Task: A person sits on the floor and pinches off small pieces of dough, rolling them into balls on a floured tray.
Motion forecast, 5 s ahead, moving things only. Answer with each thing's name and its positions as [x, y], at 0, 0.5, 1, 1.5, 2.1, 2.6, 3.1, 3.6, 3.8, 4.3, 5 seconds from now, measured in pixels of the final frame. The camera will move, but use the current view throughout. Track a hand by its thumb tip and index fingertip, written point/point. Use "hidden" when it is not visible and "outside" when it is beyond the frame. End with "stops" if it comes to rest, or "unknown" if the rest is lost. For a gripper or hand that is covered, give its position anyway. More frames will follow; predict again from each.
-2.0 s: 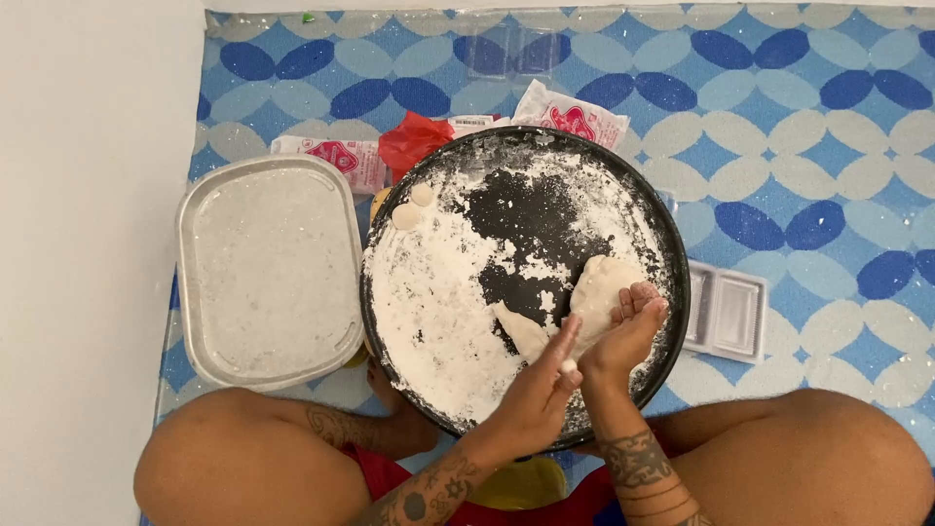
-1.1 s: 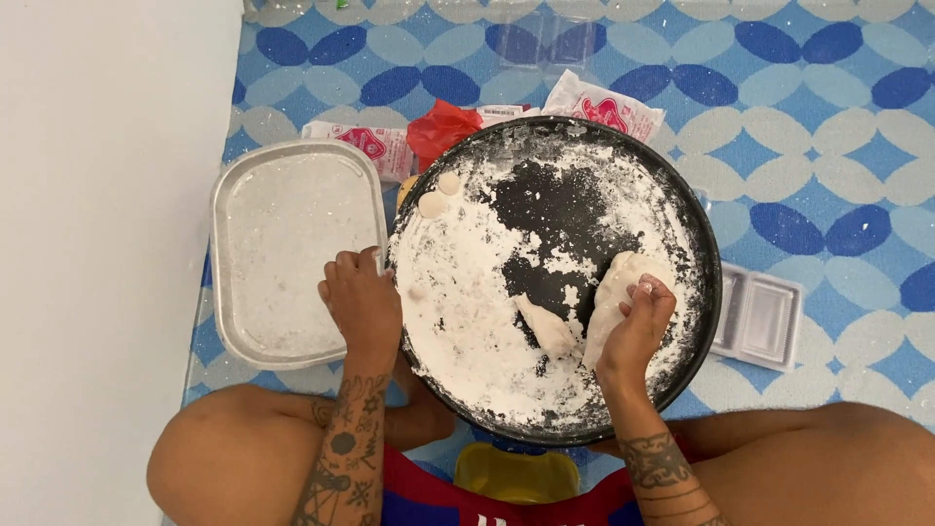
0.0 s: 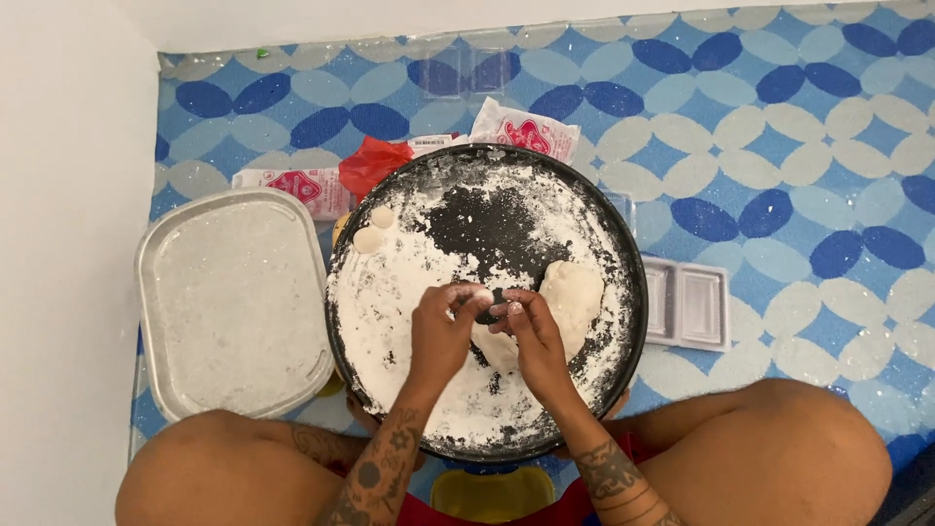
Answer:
small dough ball: [481, 298] [496, 314] [487, 319] [484, 315] [488, 326] [480, 297] [484, 310] [480, 317] [482, 324] stops
left hand: [487, 298]/[480, 289] [479, 307]/[503, 312] [471, 308]/[503, 326] [481, 306]/[510, 319] [477, 311]/[496, 342] [469, 291]/[484, 304] [469, 292]/[490, 307] [459, 295]/[475, 285] [464, 300]/[495, 313] [468, 307]/[496, 315] [461, 308]/[495, 339]
right hand: [516, 307]/[504, 297] [507, 317]/[504, 301] [501, 315]/[489, 307] [498, 316]/[494, 308] [491, 327]/[488, 314] [478, 297]/[469, 286] [494, 305]/[482, 293] [491, 312]/[482, 304] [497, 310]/[484, 286] [498, 313]/[487, 294] [487, 329]/[489, 303]

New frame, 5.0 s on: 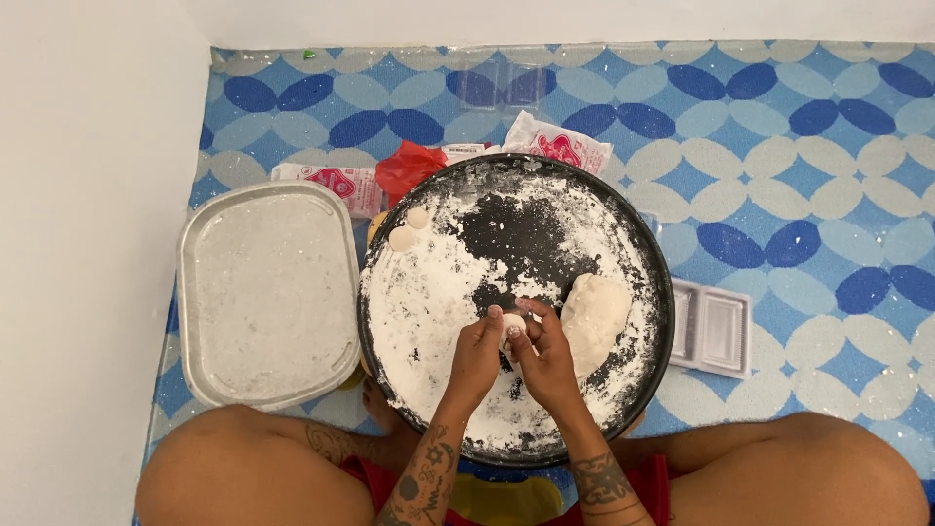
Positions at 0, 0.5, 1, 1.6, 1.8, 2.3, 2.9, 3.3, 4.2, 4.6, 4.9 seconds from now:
left hand: [494, 308]/[523, 340] [492, 298]/[525, 324] [497, 303]/[518, 299] [503, 303]/[526, 322] [493, 307]/[517, 334] [500, 301]/[520, 303] [505, 300]/[525, 329] [512, 310]/[525, 320] [489, 304]/[511, 308] [497, 302]/[511, 307] [517, 321]/[514, 326]
right hand: [514, 331]/[518, 306] [514, 328]/[526, 300] [518, 326]/[514, 313] [530, 315]/[512, 297] [516, 326]/[514, 303] [518, 324]/[510, 314] [512, 330]/[510, 299] [509, 333]/[511, 298] [512, 329]/[516, 312] [516, 329]/[517, 301] [534, 319]/[526, 301]

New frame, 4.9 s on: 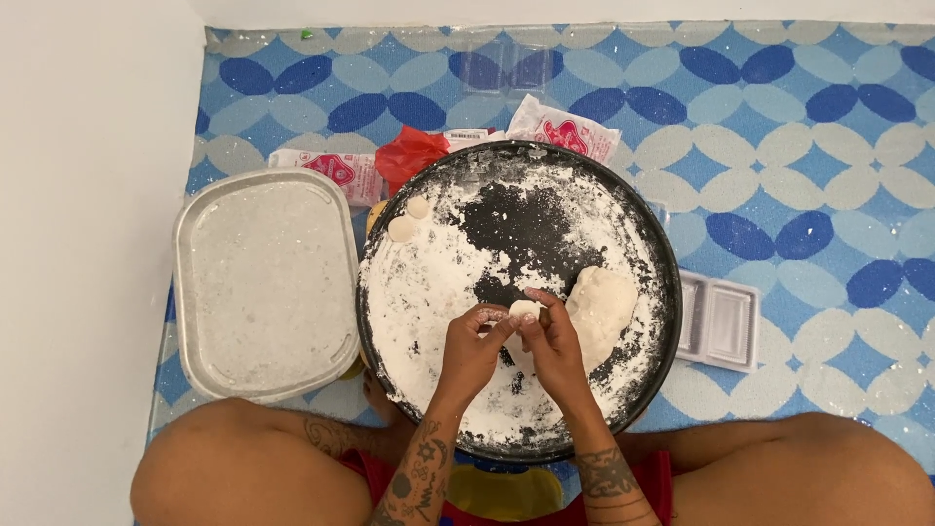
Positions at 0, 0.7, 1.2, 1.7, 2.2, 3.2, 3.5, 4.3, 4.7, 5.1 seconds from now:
small dough ball: [524, 310] [517, 318] [514, 321] [518, 313] [430, 209] [432, 200] stops
tapered strip of dough: [519, 355] [519, 355] [519, 355] [519, 355] [519, 355] [545, 357] [546, 410] [536, 431] [541, 401] [525, 366]
small dough ball: hidden hidden hidden hidden hidden hidden hidden [488, 321] [447, 299] [406, 311]
left hand: [520, 317]/[517, 322] [510, 311]/[516, 318] [508, 310]/[513, 321] [516, 314]/[515, 314] [432, 212]/[425, 206] [502, 297]/[507, 305] [520, 327]/[525, 317] [484, 310]/[487, 340] [443, 298]/[453, 304] [413, 313]/[416, 296]
right hand: [537, 315]/[529, 296] [523, 324]/[520, 298] [514, 326]/[512, 296] [532, 316]/[520, 297] [509, 333]/[510, 312] [533, 320]/[533, 303] [540, 332]/[528, 334] [501, 355]/[498, 363] [510, 364]/[509, 334] [519, 337]/[524, 307]

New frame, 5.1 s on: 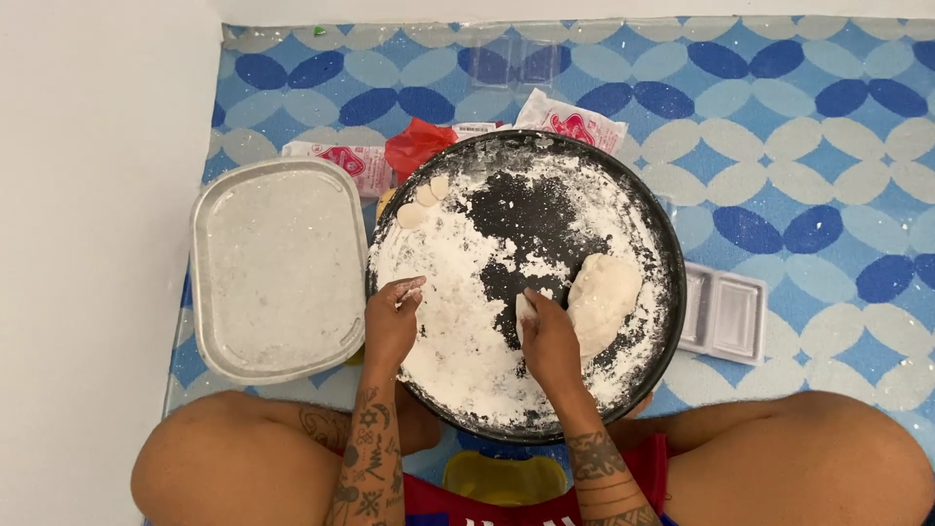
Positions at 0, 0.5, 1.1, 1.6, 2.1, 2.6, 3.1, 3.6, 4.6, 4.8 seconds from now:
small dough ball: [413, 292] [408, 309] [400, 302] [405, 303] [489, 306] [521, 312] [515, 314] [532, 318] [523, 310] [432, 301]
left hand: [420, 294]/[424, 278] [408, 315]/[397, 309] [404, 305]/[399, 306] [404, 315]/[403, 309] [486, 309]/[487, 302] [525, 320]/[516, 293] [525, 308]/[530, 306] [541, 321]/[538, 309] [519, 304]/[521, 300] [438, 300]/[441, 302]
right hand: [524, 318]/[528, 290] [516, 314]/[524, 289] [514, 315]/[523, 290] [511, 317]/[522, 292] [493, 313]/[495, 296] [535, 300]/[525, 297] [534, 304]/[529, 311] [552, 300]/[543, 303] [554, 301]/[524, 305] [545, 302]/[523, 304]

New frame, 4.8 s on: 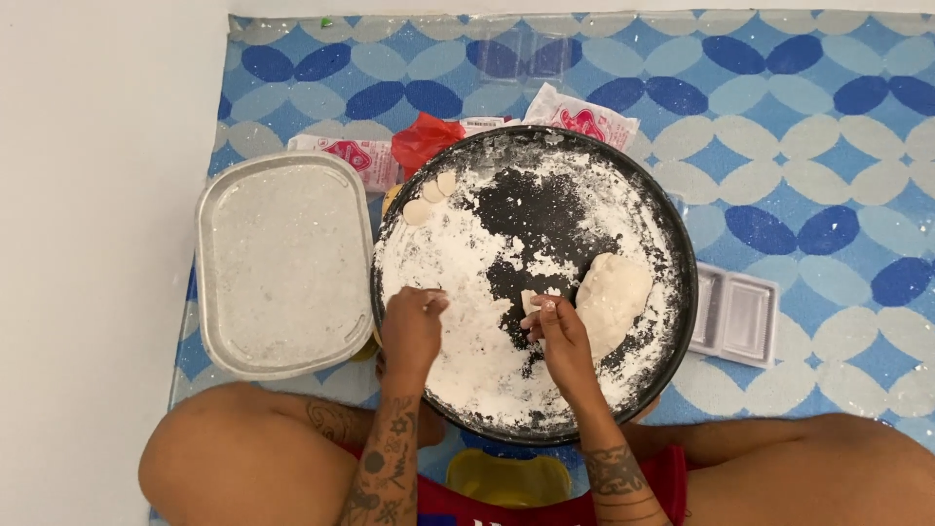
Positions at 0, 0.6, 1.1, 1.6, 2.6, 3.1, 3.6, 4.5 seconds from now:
small dough ball: [438, 300] [410, 311] [494, 308] [526, 312] [532, 309] [545, 308] [535, 309] [532, 312]
left hand: [444, 299]/[447, 300] [415, 324]/[408, 318] [499, 314]/[485, 305] [533, 314]/[530, 309] [528, 308]/[529, 322] [538, 316]/[549, 302] [522, 305]/[537, 291] [519, 303]/[541, 310]
right hand: [553, 303]/[531, 305] [538, 305]/[532, 299] [504, 330]/[508, 308] [546, 307]/[531, 302] [571, 303]/[533, 298] [552, 308]/[546, 285] [546, 312]/[545, 285] [533, 314]/[526, 292]

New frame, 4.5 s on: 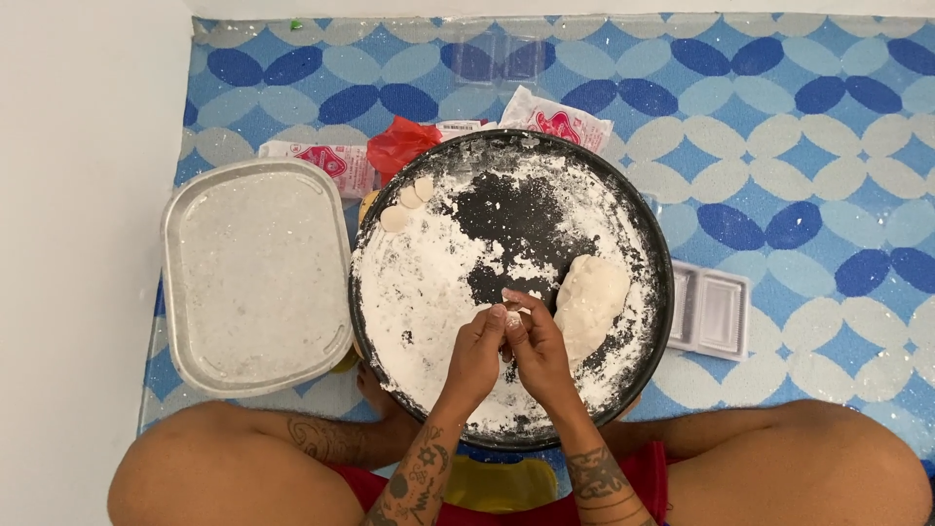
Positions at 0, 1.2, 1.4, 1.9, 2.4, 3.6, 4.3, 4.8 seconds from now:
left hand: [499, 307]/[521, 313] [497, 307]/[521, 315] [495, 304]/[521, 323] [495, 299]/[524, 327] [490, 304]/[513, 338] [505, 304]/[528, 309] [490, 297]/[519, 322] [485, 303]/[509, 333]

